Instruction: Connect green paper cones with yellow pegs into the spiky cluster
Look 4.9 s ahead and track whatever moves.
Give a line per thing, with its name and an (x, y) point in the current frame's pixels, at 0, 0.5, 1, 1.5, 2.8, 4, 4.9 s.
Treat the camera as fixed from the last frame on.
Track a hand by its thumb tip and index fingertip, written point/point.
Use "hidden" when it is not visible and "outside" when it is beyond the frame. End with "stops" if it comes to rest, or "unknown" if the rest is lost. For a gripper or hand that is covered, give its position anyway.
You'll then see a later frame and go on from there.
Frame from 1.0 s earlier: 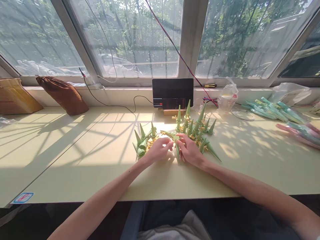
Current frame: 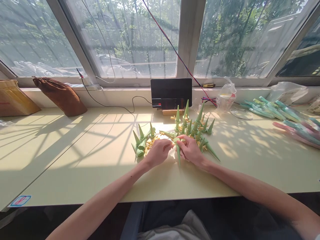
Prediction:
left hand: (172, 145)/(167, 152) (172, 145)/(168, 153) (177, 145)/(170, 153) (176, 145)/(172, 153) (161, 139)/(163, 136) (157, 140)/(159, 145) (157, 138)/(159, 138)

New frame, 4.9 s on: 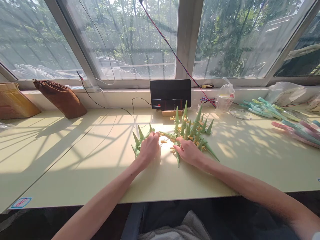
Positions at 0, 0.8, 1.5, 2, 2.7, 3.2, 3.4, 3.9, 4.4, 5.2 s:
green paper cone: (178, 155) (177, 154) (176, 150) (175, 150) (170, 149) (169, 152) (169, 152) (169, 149) (167, 147) (168, 147)
left hand: (156, 139)/(159, 139) (169, 138)/(170, 142) (173, 139)/(173, 144) (173, 140)/(173, 144) (175, 142)/(174, 147) (176, 145)/(173, 149) (177, 146)/(173, 150) (174, 141)/(169, 147) (171, 139)/(163, 144) (171, 138)/(167, 135)
right hand: (175, 146)/(175, 143) (175, 145)/(174, 144) (176, 140)/(175, 138) (176, 141)/(174, 139) (175, 143)/(173, 141) (173, 149)/(172, 146) (173, 147)/(173, 148) (177, 142)/(178, 143) (179, 139)/(179, 141) (180, 138)/(179, 139)

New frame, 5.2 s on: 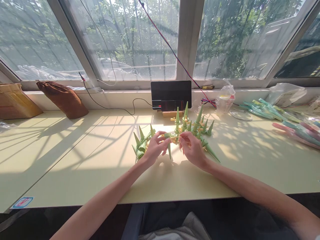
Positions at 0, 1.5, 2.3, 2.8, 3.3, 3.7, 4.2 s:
right hand: (180, 139)/(180, 140) (177, 142)/(176, 141) (177, 142)/(176, 142) (177, 141)/(177, 142) (177, 140)/(179, 147) (179, 139)/(181, 151) (176, 142)/(176, 142)

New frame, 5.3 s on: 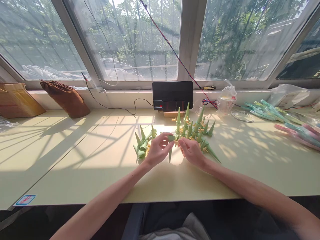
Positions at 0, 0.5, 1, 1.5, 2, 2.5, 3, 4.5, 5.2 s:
right hand: (179, 141)/(181, 149) (179, 141)/(181, 149) (177, 143)/(178, 142) (179, 141)/(182, 151) (177, 143)/(178, 142) (180, 142)/(182, 150) (178, 143)/(178, 143) (178, 142)/(179, 143) (181, 140)/(184, 149)

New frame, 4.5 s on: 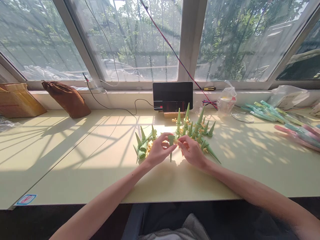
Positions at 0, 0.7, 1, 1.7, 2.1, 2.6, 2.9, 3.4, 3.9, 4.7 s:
left hand: (177, 146)/(175, 136) (178, 147)/(176, 137) (178, 146)/(176, 137) (177, 145)/(175, 137) (176, 145)/(175, 136) (176, 145)/(175, 136) (176, 145)/(175, 136) (176, 145)/(175, 137) (177, 145)/(175, 137) (174, 139)/(169, 142)
right hand: (178, 143)/(179, 144) (181, 141)/(184, 149) (180, 141)/(184, 149) (180, 142)/(182, 148) (179, 142)/(183, 149) (178, 142)/(181, 149) (179, 141)/(182, 149) (178, 141)/(183, 149) (178, 139)/(182, 149) (175, 156)/(169, 154)

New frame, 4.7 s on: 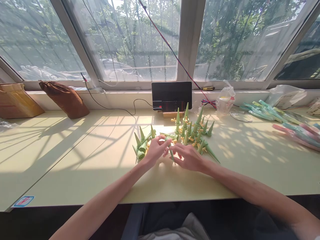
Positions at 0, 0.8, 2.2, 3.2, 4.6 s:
green paper cone: (170, 149) (180, 147) hidden hidden hidden
green paper cone: hidden (170, 136) (170, 136) (170, 136) (161, 132)
left hand: (174, 139)/(168, 142) (177, 146)/(176, 150) (182, 162)/(177, 166) (180, 167)/(175, 172) (181, 162)/(176, 165)
right hand: (174, 156)/(169, 154) (183, 138)/(184, 145) (184, 139)/(184, 142) (179, 145)/(176, 145) (165, 140)/(165, 138)

